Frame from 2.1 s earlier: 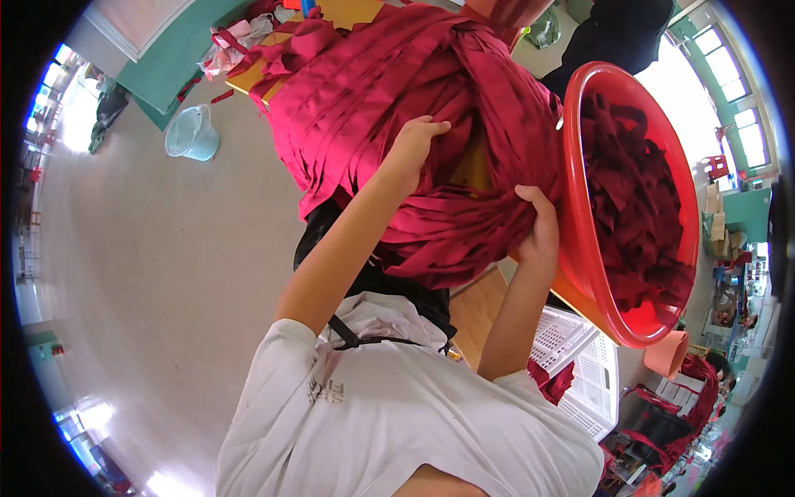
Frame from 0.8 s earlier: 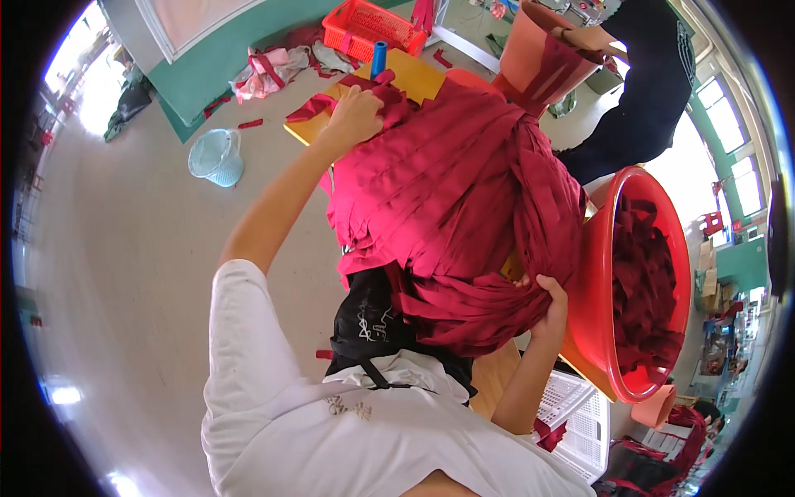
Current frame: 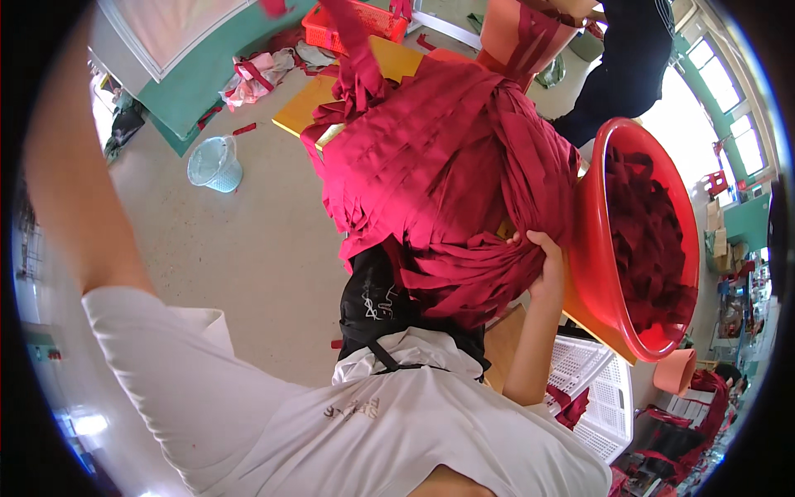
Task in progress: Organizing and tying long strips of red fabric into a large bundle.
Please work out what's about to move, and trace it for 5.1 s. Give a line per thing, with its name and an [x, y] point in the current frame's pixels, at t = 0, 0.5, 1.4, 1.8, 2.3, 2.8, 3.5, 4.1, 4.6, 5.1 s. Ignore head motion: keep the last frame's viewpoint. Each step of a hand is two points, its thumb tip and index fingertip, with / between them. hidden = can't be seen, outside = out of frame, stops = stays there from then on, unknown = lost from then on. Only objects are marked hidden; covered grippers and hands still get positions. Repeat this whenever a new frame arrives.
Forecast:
bundle of long red fabric strips: [522, 205] [520, 214] [527, 209] [534, 205] [512, 209] [516, 217] [517, 217] [520, 213] [548, 205] [538, 187]
single red fabric tie strip: hidden hidden hidden hidden hidden hidden hidden [634, 267] [560, 193] [492, 241]
right hand: [532, 233]/[523, 232] [527, 234]/[516, 234] [545, 221]/[535, 216] [543, 218]/[529, 215] [541, 214]/[532, 212] [566, 258]/[569, 251] [562, 257]/[562, 248] [679, 288]/[682, 271] [553, 174]/[545, 163] [491, 224]/[480, 212]

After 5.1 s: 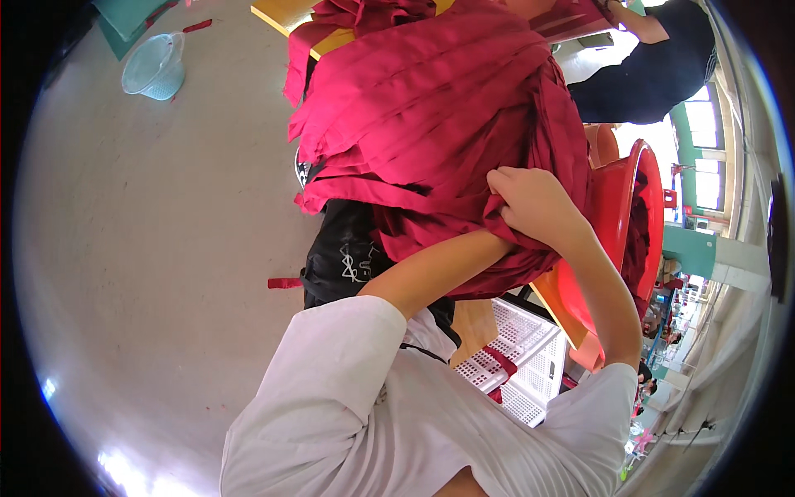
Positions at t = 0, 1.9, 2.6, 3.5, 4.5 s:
bundle of long red fabric strips: [547, 168] [647, 304] stops
single red fabric tie strip: [497, 216] [731, 344] [617, 209] [646, 194] [552, 212]
left hand: [543, 212]/[553, 218] [732, 191]/[704, 176] [690, 130]/[621, 213] [677, 138]/[649, 175] [597, 131]/[593, 171]

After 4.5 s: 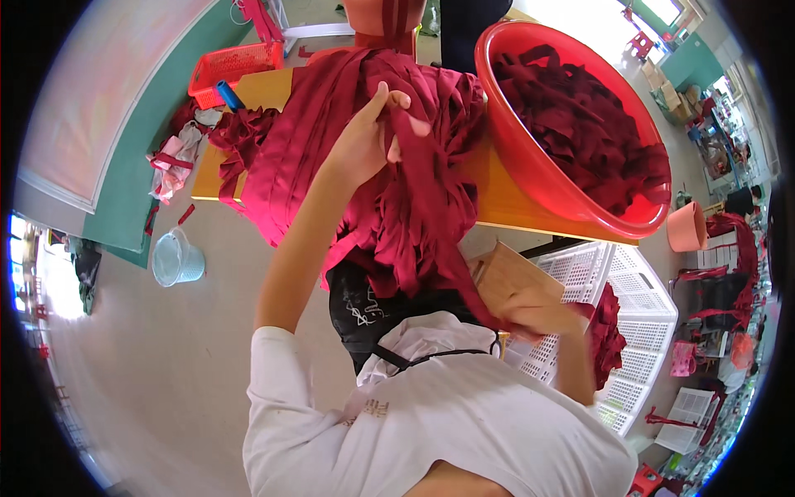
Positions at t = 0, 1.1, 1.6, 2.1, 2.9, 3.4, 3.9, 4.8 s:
bundle of long red fabric strips: [429, 168] [429, 168] [431, 169] [432, 172] [428, 167] [427, 146] [426, 156] [429, 171]
single red fabric tie strip: [420, 168] [423, 165] [433, 183] [429, 185] [433, 170] [479, 169] [390, 195] [429, 175]
left hand: [387, 85]/[419, 108] [385, 105]/[390, 125] [335, 135]/[321, 158] [385, 208]/[376, 172] [376, 120]/[375, 139] [471, 192]/[465, 157] [445, 179]/[444, 173] [377, 131]/[399, 141]
right hand: [512, 323]/[515, 329] [528, 205]/[532, 206] [570, 256]/[571, 247] [494, 241]/[512, 219] [496, 167]/[494, 177] [630, 176]/[612, 145] [325, 183]/[343, 163] [560, 319]/[558, 314]

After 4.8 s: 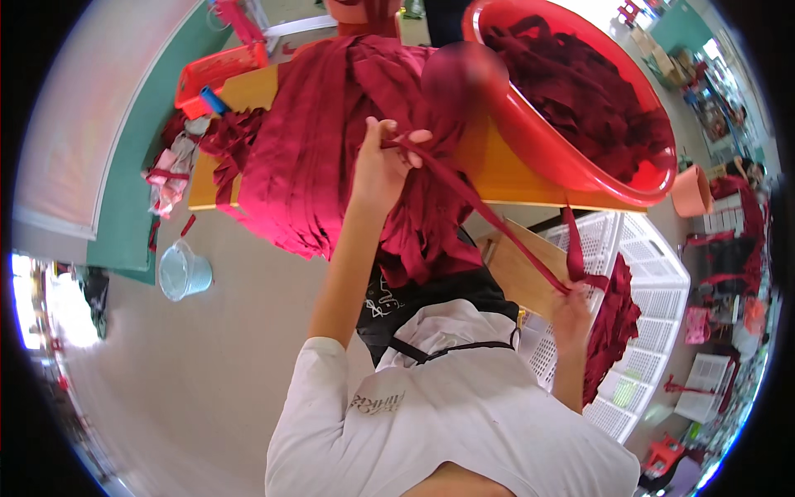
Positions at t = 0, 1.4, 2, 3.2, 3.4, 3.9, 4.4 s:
bundle of long red fabric strips: [422, 149] [422, 149] [422, 149] [429, 146] [428, 155] [433, 155] [412, 162]
single red fabric tie strip: [425, 159] [383, 145] [361, 148] [440, 159] [417, 202] [427, 253] [395, 271]
left hand: [365, 120]/[390, 127] [383, 123]/[409, 157] [362, 109]/[395, 143] [400, 188]/[407, 223] [391, 202]/[416, 218] [466, 282]/[471, 275] [379, 147]/[380, 135]
right hand: [574, 293]/[571, 289] [394, 96]/[402, 89] [384, 97]/[387, 87] [423, 64]/[428, 64] [425, 77]/[444, 68] [415, 145]/[471, 110] [407, 150]/[453, 117]

